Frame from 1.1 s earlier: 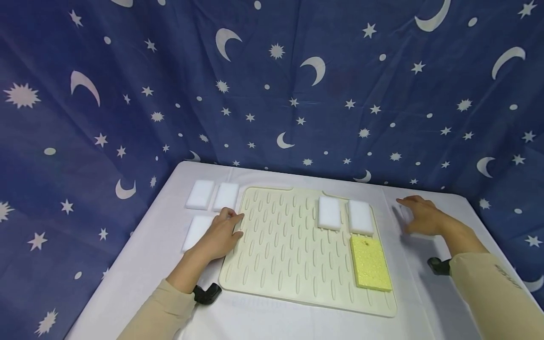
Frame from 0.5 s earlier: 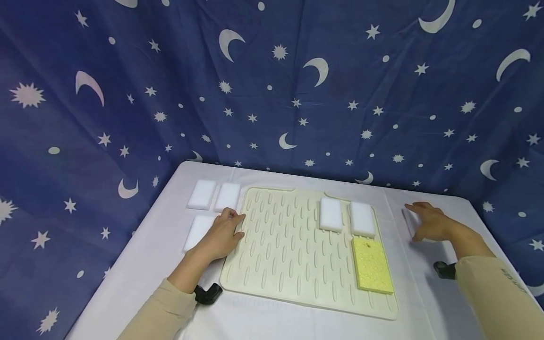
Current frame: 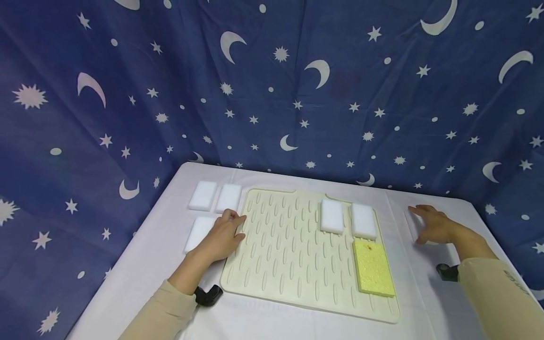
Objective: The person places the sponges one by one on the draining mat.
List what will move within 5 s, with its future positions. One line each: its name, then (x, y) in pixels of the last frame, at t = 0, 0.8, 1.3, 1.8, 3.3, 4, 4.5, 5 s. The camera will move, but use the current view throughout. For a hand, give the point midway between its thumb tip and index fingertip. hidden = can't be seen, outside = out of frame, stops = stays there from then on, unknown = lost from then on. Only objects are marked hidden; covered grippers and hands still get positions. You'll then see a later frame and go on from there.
white sponge: (417, 225) (418, 227) (419, 225) (416, 225) (392, 225) (380, 228) (373, 232) (365, 238)
right hand: (413, 226) (411, 227) (412, 227) (410, 225) (379, 225) (368, 228) (362, 232) (355, 236)

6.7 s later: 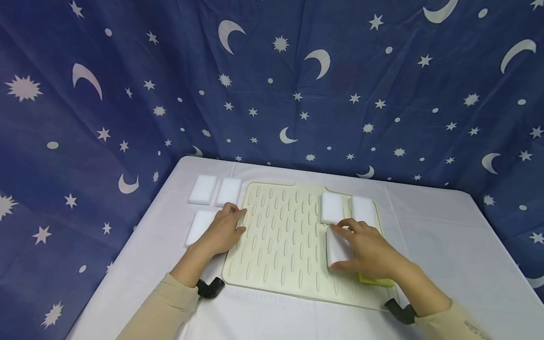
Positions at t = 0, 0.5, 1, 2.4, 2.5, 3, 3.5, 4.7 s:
right hand: (330, 246) (323, 249) (323, 250) (339, 226) (341, 225) (357, 219) (374, 216) (379, 228)

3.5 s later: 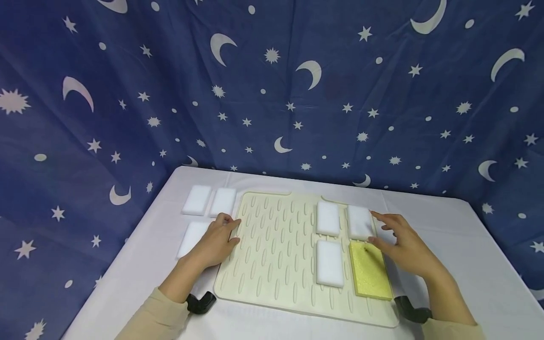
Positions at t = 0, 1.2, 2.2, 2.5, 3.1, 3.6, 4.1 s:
left hand: (239, 229) (238, 229) (239, 227) (237, 225) (228, 227) (210, 236) (206, 243)
right hand: (369, 224) (376, 237) stops

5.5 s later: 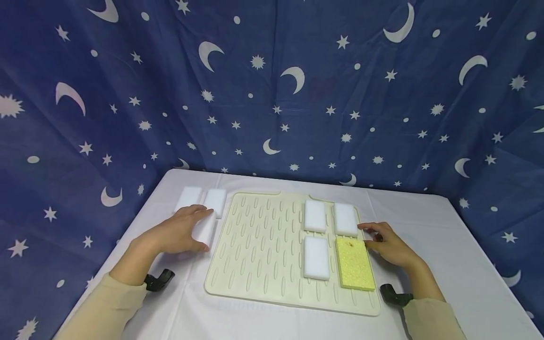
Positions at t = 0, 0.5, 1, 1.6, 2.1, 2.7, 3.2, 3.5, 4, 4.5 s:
white sponge: (202, 230) (218, 223) (229, 220) (241, 218) (253, 215) (264, 213) (274, 213) (280, 213) (286, 214) (287, 214)
left hand: (209, 229) (225, 224) (237, 220) (249, 218) (261, 215) (271, 213) (282, 212) (287, 212) (294, 213) (295, 213)

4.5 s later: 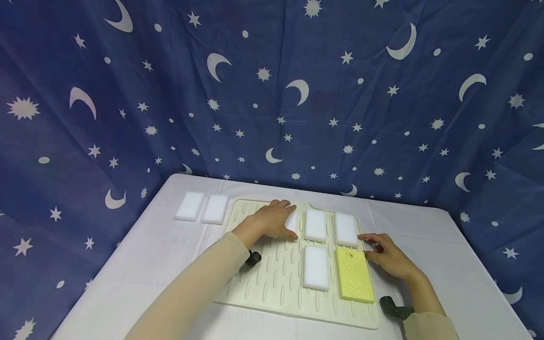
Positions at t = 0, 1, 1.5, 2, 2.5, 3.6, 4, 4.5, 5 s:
left hand: (296, 221) (287, 219) (273, 216) (257, 213) (241, 212) (229, 211) stops

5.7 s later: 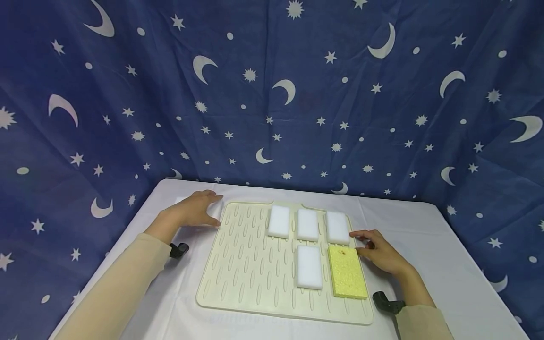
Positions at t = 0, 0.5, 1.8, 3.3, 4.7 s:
white sponge: (212, 210) (221, 210) (239, 213) (256, 219) (255, 219)
left hand: (220, 210) (228, 211) (246, 213) (263, 219) (263, 219)

